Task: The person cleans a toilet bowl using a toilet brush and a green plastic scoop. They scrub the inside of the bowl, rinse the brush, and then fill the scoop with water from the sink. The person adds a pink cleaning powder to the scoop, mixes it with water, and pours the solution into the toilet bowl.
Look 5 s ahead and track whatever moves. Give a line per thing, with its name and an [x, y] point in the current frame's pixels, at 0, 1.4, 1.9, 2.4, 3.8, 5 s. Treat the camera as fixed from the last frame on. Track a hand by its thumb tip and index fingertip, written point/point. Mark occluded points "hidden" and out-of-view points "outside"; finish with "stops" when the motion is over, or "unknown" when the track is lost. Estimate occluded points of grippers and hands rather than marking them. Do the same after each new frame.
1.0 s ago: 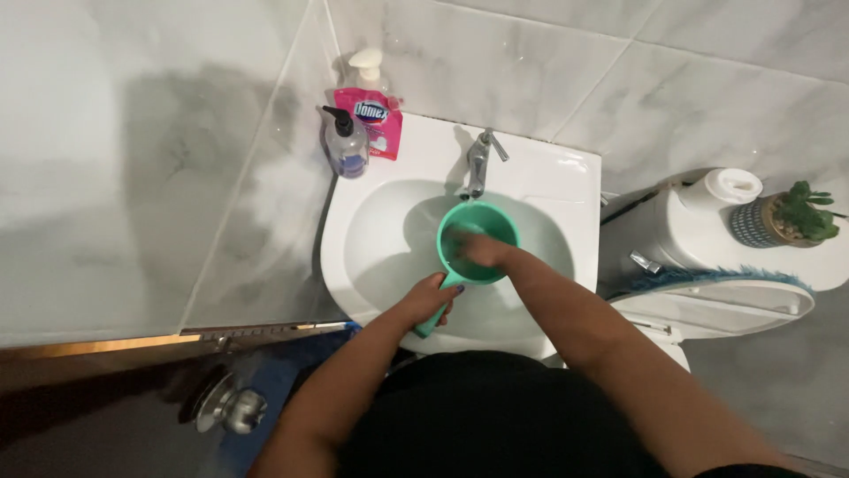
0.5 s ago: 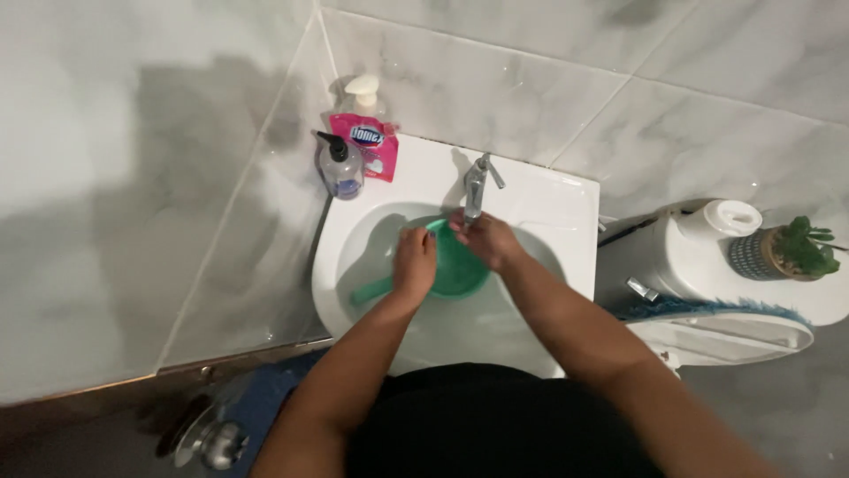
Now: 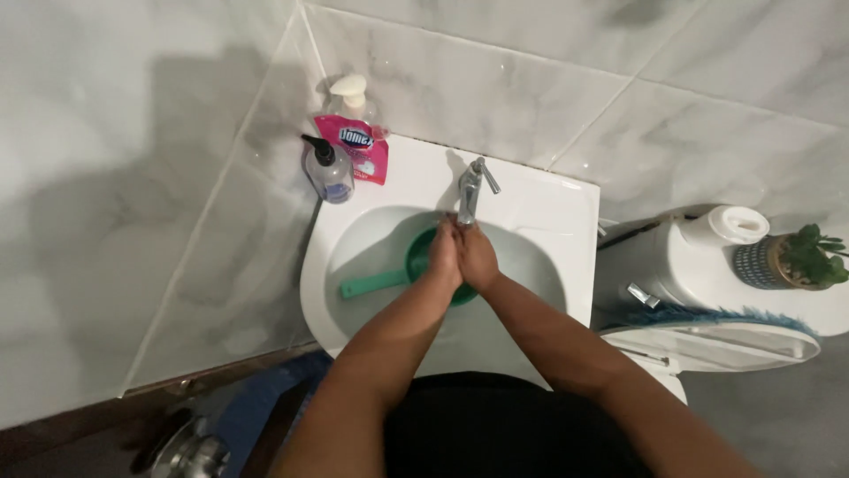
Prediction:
green plastic scoop: [435, 268] [435, 268] [435, 268] [491, 291] outside outside
chrome faucet lever: [488, 177] [488, 177] [503, 173] [511, 190] hidden hidden
left hand: [444, 219]/[461, 219] [481, 230]/[486, 225] [464, 229]/[471, 217] [469, 324]/[461, 319] outside outside
right hand: [460, 231]/[454, 231] [508, 227]/[504, 213] [505, 214]/[510, 175] [501, 288]/[496, 277] outside outside

